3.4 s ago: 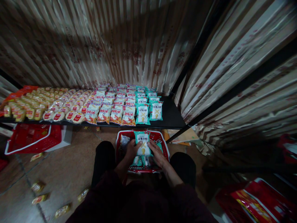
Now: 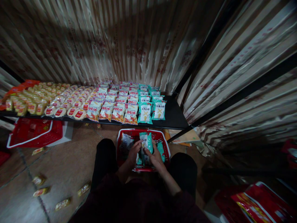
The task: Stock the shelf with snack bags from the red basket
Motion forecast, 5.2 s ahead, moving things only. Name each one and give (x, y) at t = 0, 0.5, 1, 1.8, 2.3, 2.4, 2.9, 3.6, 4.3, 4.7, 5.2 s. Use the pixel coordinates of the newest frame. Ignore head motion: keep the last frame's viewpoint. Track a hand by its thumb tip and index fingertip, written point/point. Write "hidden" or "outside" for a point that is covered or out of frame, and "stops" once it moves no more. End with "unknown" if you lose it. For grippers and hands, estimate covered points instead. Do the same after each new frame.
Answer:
teal and white snack bag: (146, 144) (150, 142) (154, 141) (160, 136) (166, 123) (166, 121) (166, 117) (163, 117) (162, 116) stops
left hand: (141, 144)/(143, 141) (146, 145)/(146, 143) (153, 144)/(151, 142) (156, 140)/(155, 137) (161, 128)/(159, 124) (162, 126)/(160, 122) (161, 121)/(159, 116) (160, 123)/(156, 114) stops
right hand: (146, 147)/(148, 141) (152, 145)/(150, 140) (157, 144)/(155, 140) (163, 140)/(161, 133) (167, 128)/(168, 122) (167, 126)/(168, 120) (167, 120)/(168, 115) (164, 120)/(166, 115) (161, 114)/(167, 109) (160, 113)/(162, 111) (161, 116)/(168, 111)

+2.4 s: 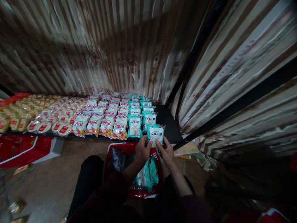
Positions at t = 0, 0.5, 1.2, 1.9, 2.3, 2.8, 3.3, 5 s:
teal and white snack bag: (155, 136) (156, 130) (152, 130) (152, 130) (150, 129) stops
left hand: (151, 141)/(149, 136) (151, 135)/(148, 129) (149, 138)/(145, 128) (148, 138)/(145, 128) (147, 138)/(144, 127) (147, 138)/(143, 128) (144, 143)/(142, 133) unknown
right hand: (157, 141)/(159, 134) (157, 135)/(159, 128) (154, 134)/(157, 127) (150, 127)/(158, 121) (149, 126)/(153, 123) (151, 129)/(159, 123) (157, 139)/(162, 132) (139, 167)/(138, 161)

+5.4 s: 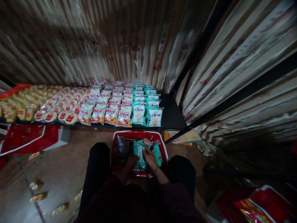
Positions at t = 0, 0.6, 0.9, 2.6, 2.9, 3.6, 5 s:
teal and white snack bag: (140, 153) (141, 151) (141, 150) (141, 150) (141, 151) (147, 149) (176, 131)
right hand: (143, 150)/(143, 146) (145, 150)/(144, 143) (145, 150)/(144, 145) (143, 153)/(143, 146) (144, 154)/(142, 147) (151, 149)/(149, 144) (181, 131)/(177, 129)

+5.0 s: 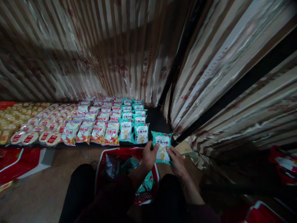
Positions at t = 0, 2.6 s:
teal and white snack bag: (161, 147) (155, 108)
left hand: (158, 144)/(157, 143) (157, 109)/(153, 111)
right hand: (166, 148)/(163, 144) (157, 109)/(159, 109)

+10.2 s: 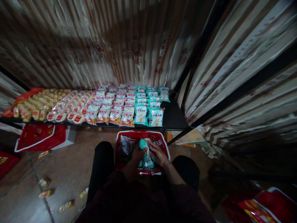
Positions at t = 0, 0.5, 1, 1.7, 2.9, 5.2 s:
teal and white snack bag: (145, 151) (144, 151) (145, 150) (144, 149) (155, 143) (177, 125)
right hand: (150, 146)/(148, 142) (148, 147)/(148, 142) (148, 148)/(148, 142) (147, 151)/(147, 144) (159, 150)/(158, 142) (181, 128)/(179, 125)

